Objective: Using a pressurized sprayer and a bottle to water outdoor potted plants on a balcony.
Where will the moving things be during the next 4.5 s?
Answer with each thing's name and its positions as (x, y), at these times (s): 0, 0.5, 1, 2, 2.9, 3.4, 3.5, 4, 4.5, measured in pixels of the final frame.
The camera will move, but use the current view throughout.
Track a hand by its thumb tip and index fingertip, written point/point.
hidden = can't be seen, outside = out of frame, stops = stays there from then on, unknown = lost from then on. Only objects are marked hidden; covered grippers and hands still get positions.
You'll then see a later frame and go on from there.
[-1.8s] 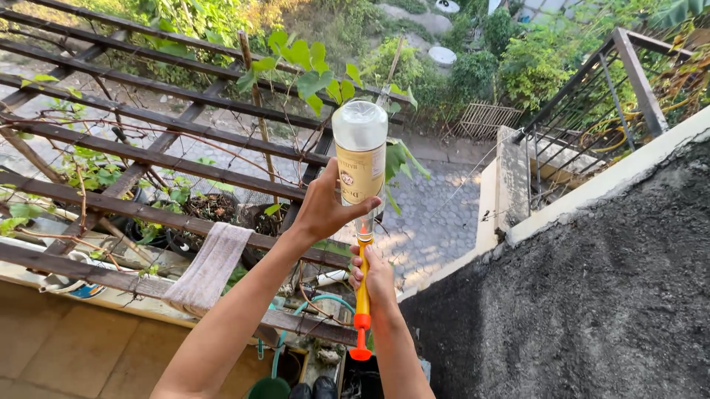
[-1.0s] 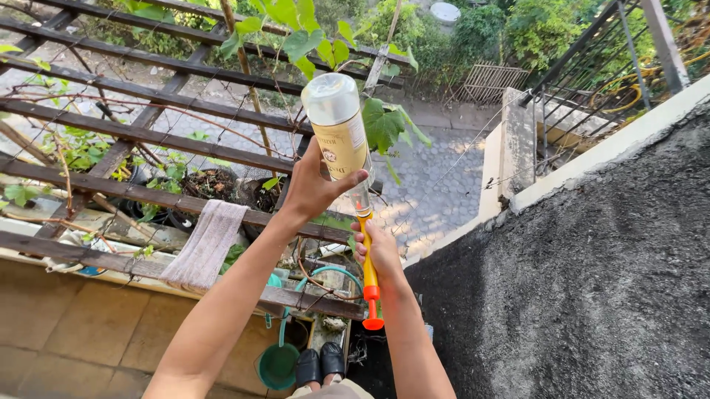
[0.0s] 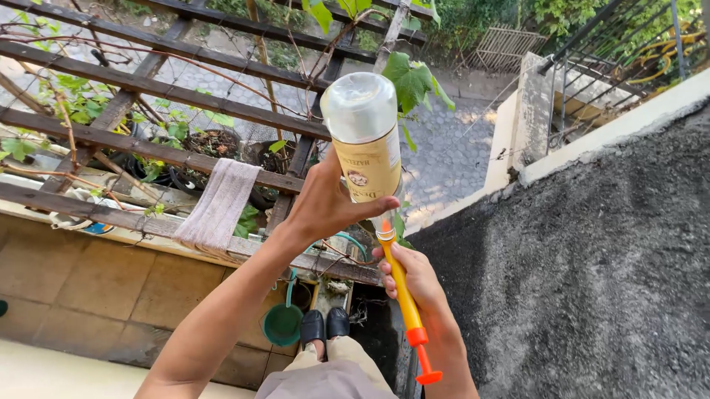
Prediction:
clear bottle with yellow pump sprayer: (373, 183) (413, 245) (382, 339) (294, 292) (299, 295) (300, 290) (298, 290) (300, 299) (332, 352)
left hand: (395, 205)/(370, 139) (439, 285)/(409, 205) (390, 388)/(384, 339) (296, 315)/(290, 298) (299, 317)/(298, 306) (302, 312)/(297, 294) (302, 310)/(296, 292) (300, 325)/(298, 309) (328, 385)/(320, 337)
right hand: (394, 244)/(377, 253) (419, 306)/(399, 316) (392, 362)/(383, 367) (334, 298)/(325, 301) (342, 298)/(335, 303) (340, 300)/(331, 304) (338, 301)/(329, 306) (342, 308)/(334, 312) (375, 353)/(369, 361)

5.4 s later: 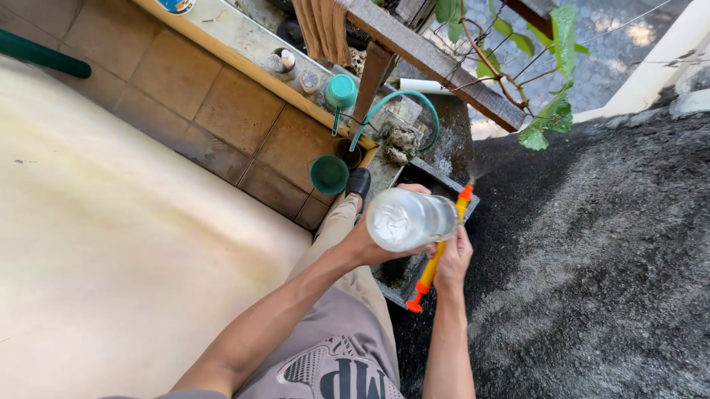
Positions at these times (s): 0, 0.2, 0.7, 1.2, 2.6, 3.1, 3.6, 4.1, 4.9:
clear bottle with yellow pump sprayer: (427, 218) (417, 204) (374, 160) (295, 146) (194, 21) outside outside outside outside
left hand: (431, 253)/(428, 196) (414, 234)/(411, 187) (378, 187)/(373, 168) (300, 161)/(294, 154) (189, 37)/(181, 18) outside outside outside outside
right hand: (453, 227)/(443, 224) (439, 218)/(430, 224) (410, 174)/(402, 175) (340, 166)/(340, 168) (242, 46)/(242, 48) outside outside outside outside

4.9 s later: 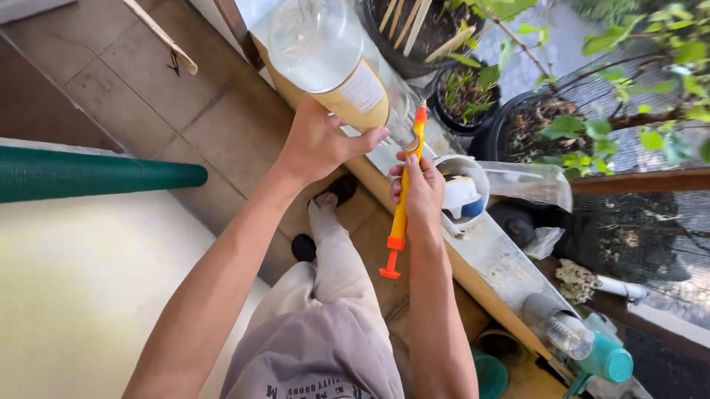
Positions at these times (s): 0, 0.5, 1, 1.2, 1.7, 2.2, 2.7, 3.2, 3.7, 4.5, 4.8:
clear bottle with yellow pump sprayer: (368, 98) (336, 68) outside (323, 1) outside outside outside outside outside outside outside
left hand: (384, 136)/(380, 104) (349, 77)/(343, 57) outside (326, 2)/outside outside outside outside outside outside outside outside
right hand: (412, 156)/(400, 156) (394, 103)/(385, 111) (377, 33)/(366, 41) (375, 41)/(367, 46) (388, 30)/(381, 37) (394, 20)/(386, 25) (411, 26)/(397, 27) (419, 15)/(409, 23) outside (409, 11)/(401, 22) (408, 19)/(398, 30)

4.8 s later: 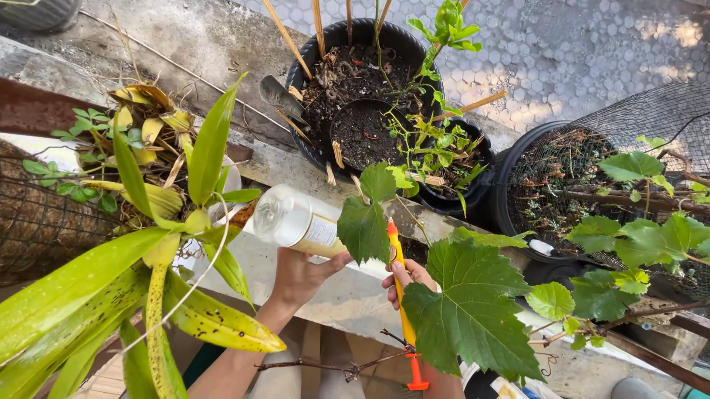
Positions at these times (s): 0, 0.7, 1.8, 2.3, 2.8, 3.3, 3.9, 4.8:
clear bottle with yellow pump sprayer: (327, 231) (329, 230) (345, 229) (320, 229) (324, 217) (323, 222) (305, 227) (393, 227)
left hand: (350, 258)/(345, 241) (348, 256)/(341, 238) (343, 251)/(336, 233) (344, 256)/(340, 234) (343, 245)/(334, 225) (341, 253)/(334, 233) (334, 258)/(329, 234) (411, 255)/(408, 223)
right hand: (396, 263)/(387, 270) (396, 265)/(389, 268) (389, 256)/(381, 261) (388, 258)/(380, 263) (388, 259)/(380, 265) (390, 261)/(383, 268) (376, 263)/(369, 268) (405, 274)/(396, 273)

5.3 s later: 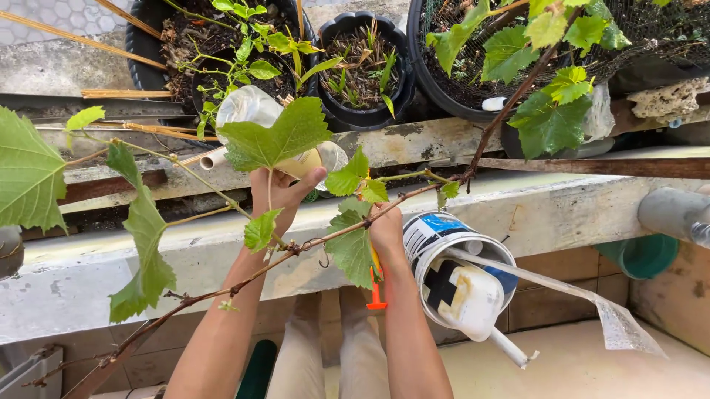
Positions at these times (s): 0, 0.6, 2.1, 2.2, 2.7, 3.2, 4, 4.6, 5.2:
clear bottle with yellow pump sprayer: (308, 160) (311, 162) (313, 142) (314, 141) (320, 138) (318, 134) (306, 141) (235, 320) outside
left hand: (321, 172)/(307, 146) (322, 174)/(312, 151) (326, 160)/(321, 144) (327, 161)/(319, 141) (332, 160)/(321, 137) (331, 156)/(321, 136) (320, 166)/(308, 143) (256, 343)/(240, 329) outside
right hand: (367, 204)/(360, 211) (368, 204)/(361, 208) (364, 195)/(358, 204) (364, 197)/(357, 202) (361, 204)/(354, 202) (359, 202)/(352, 205) (366, 215)/(364, 222) (316, 332)/(323, 294) outside

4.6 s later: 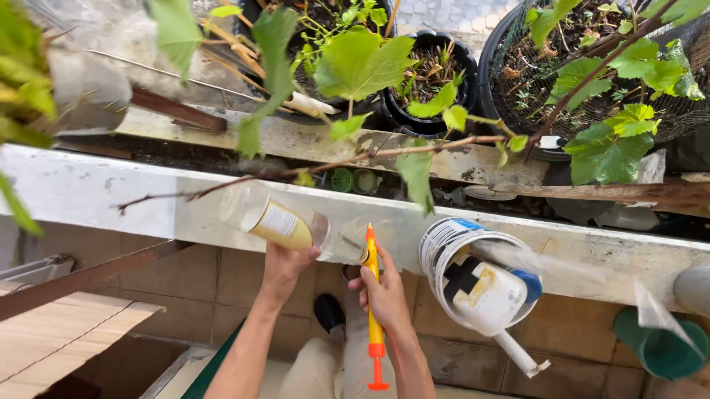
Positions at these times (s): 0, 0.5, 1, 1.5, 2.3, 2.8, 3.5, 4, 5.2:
clear bottle with yellow pump sprayer: (305, 233) outside outside outside outside outside outside outside outside
left hand: (320, 252)/(309, 238) outside outside outside outside outside outside outside outside
right hand: (363, 268)/(375, 243) outside unknown

